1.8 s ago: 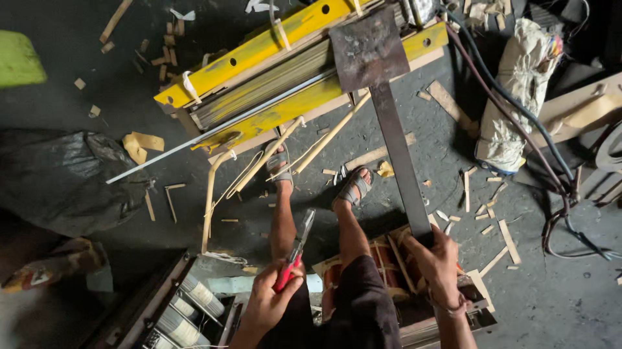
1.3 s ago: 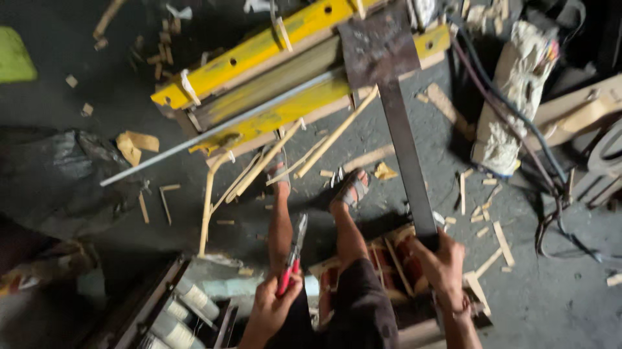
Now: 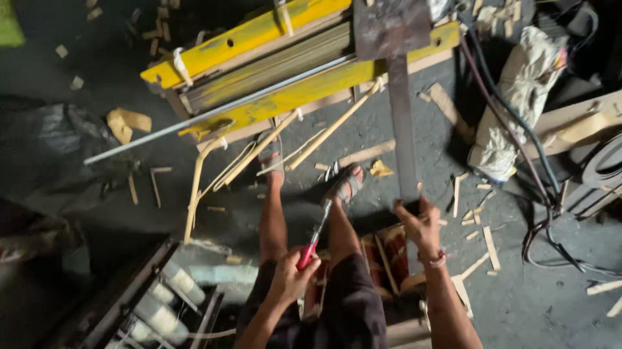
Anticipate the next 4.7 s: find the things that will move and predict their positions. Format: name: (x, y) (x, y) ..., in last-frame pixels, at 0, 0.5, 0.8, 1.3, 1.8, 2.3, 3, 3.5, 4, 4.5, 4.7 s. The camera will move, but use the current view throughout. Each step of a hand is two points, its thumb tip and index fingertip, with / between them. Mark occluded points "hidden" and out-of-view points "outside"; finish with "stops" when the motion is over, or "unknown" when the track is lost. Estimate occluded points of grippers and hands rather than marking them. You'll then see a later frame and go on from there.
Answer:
red-handled pliers: (314, 240) (310, 171) (340, 111) (322, 108) stops
long-handled flat metal paddle: (402, 121) (410, 121) (409, 117) (409, 115) (414, 116) (413, 131) (414, 133) (409, 133) stops
long thin silver metal strip: (222, 110) (222, 110) (222, 110) (222, 110) (220, 108) (165, 140) (197, 108) (210, 80) (206, 80) stops
left hand: (317, 258)/(313, 255) (308, 194)/(295, 184) (337, 129)/(331, 121) (340, 157)/(338, 139) (167, 136)/(161, 119) (111, 170)/(108, 163) (138, 135)/(134, 124) (158, 105)/(160, 91) stops
right hand: (397, 203)/(403, 199) (396, 204)/(402, 200) (393, 208)/(399, 201) (393, 207)/(400, 205) (400, 211)/(407, 218) (396, 211)/(403, 216) (397, 211)/(405, 212) (392, 213)/(399, 212) stops

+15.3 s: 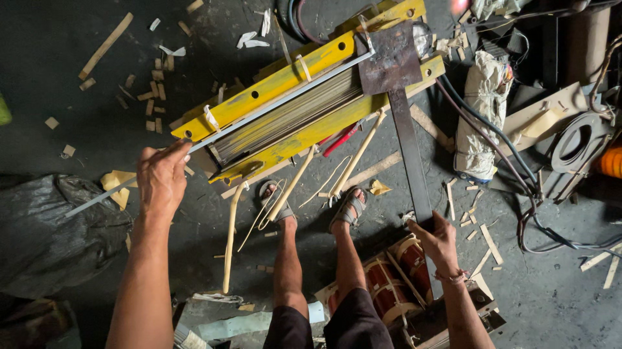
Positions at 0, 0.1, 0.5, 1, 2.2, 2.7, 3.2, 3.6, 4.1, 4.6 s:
long-handled flat metal paddle: (411, 155) (411, 156) (411, 152) (412, 152) (413, 152) (414, 154) (412, 151) (410, 159) (426, 171) (400, 187)
right hand: (410, 223)/(416, 224) (410, 223)/(416, 224) (410, 223)/(414, 221) (412, 223)/(416, 223) (412, 223)/(416, 225) (415, 225)/(418, 225) (411, 224)/(415, 224) (410, 233)/(414, 231) (433, 247)/(437, 245) (419, 262)/(423, 261)

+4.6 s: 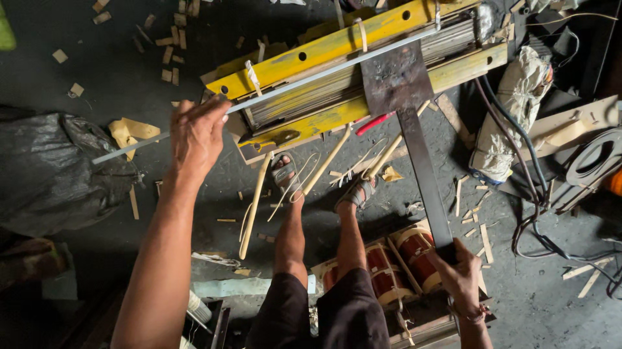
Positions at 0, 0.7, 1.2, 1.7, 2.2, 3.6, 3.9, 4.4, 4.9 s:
red-handled pliers: (375, 121) (375, 121) (375, 121) (375, 121) (375, 121) (452, 184) (461, 107) (399, 112) (416, 142)
long-handled flat metal paddle: (423, 174) (403, 154) (397, 153) (390, 144) stops
long thin silver metal strip: (269, 95) (278, 97) (271, 88) (268, 86) (255, 90) stops
left hand: (223, 115)/(228, 103) (227, 120)/(231, 107) (215, 115)/(224, 97) (216, 116)/(223, 95) (214, 116)/(222, 93) (222, 118)/(225, 90) stops
right hand: (431, 251)/(434, 250) (404, 235)/(407, 229) (395, 239)/(399, 235) (381, 238)/(387, 229) (388, 235)/(385, 225) (439, 209)/(431, 196) (414, 157)/(413, 144) (410, 130)/(395, 124) (401, 173)/(406, 164)

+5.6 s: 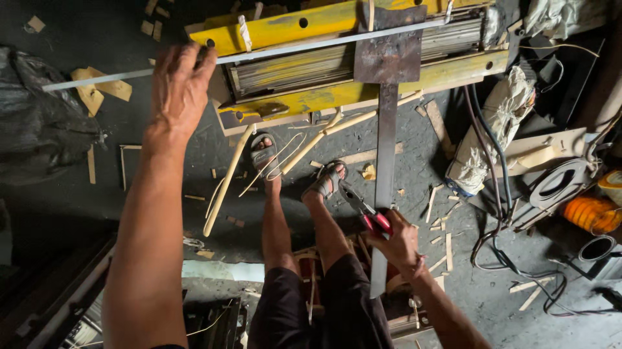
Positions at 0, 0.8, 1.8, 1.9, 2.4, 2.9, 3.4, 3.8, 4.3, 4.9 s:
red-handled pliers: (366, 210) (363, 198) (423, 136) (419, 120) (482, 113) (512, 88) (523, 130) (411, 276) hidden hidden
long-handled flat metal paddle: (386, 143) (378, 129) stops
right hand: (367, 234)/(380, 220) (367, 222)/(379, 212) (426, 171)/(403, 165) (421, 162)/(411, 155) (487, 147)/(501, 119) (580, 95)/(576, 82) (535, 126)/(538, 112) (381, 234)/(386, 231) (375, 244)/(386, 232) (378, 238)/(390, 236)

